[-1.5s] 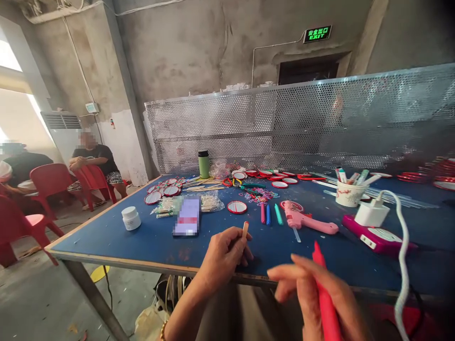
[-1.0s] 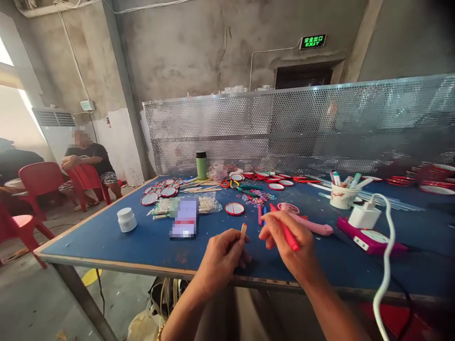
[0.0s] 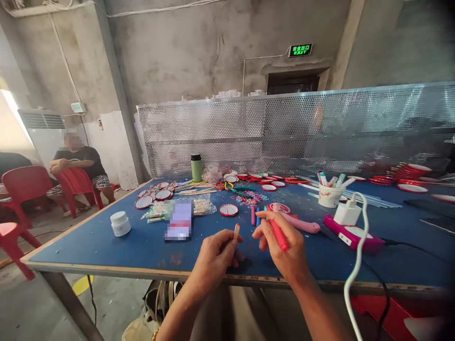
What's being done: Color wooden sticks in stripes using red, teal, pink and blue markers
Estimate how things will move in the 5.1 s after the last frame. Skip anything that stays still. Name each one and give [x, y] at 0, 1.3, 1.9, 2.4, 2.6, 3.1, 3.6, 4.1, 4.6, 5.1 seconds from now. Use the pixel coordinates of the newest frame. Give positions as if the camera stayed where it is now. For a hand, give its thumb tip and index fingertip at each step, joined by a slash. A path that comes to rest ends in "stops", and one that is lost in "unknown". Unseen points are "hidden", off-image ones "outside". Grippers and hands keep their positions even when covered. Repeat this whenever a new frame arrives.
right hand: [263, 220]/[257, 218] [268, 222]/[264, 224] [269, 221]/[262, 227] [267, 222]/[261, 224] stops

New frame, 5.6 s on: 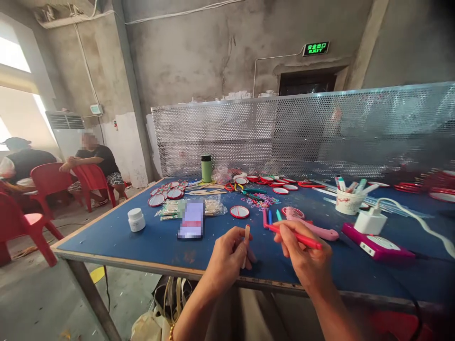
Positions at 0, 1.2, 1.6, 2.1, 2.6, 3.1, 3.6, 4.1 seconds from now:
red marker: [296, 237] [294, 234] [294, 233] [290, 228] [275, 244] [271, 247] stops
right hand: [280, 224]/[273, 228] [279, 224]/[271, 222] [279, 224]/[271, 222] [277, 219]/[270, 220] [262, 234]/[256, 234] [258, 236]/[252, 236] stops

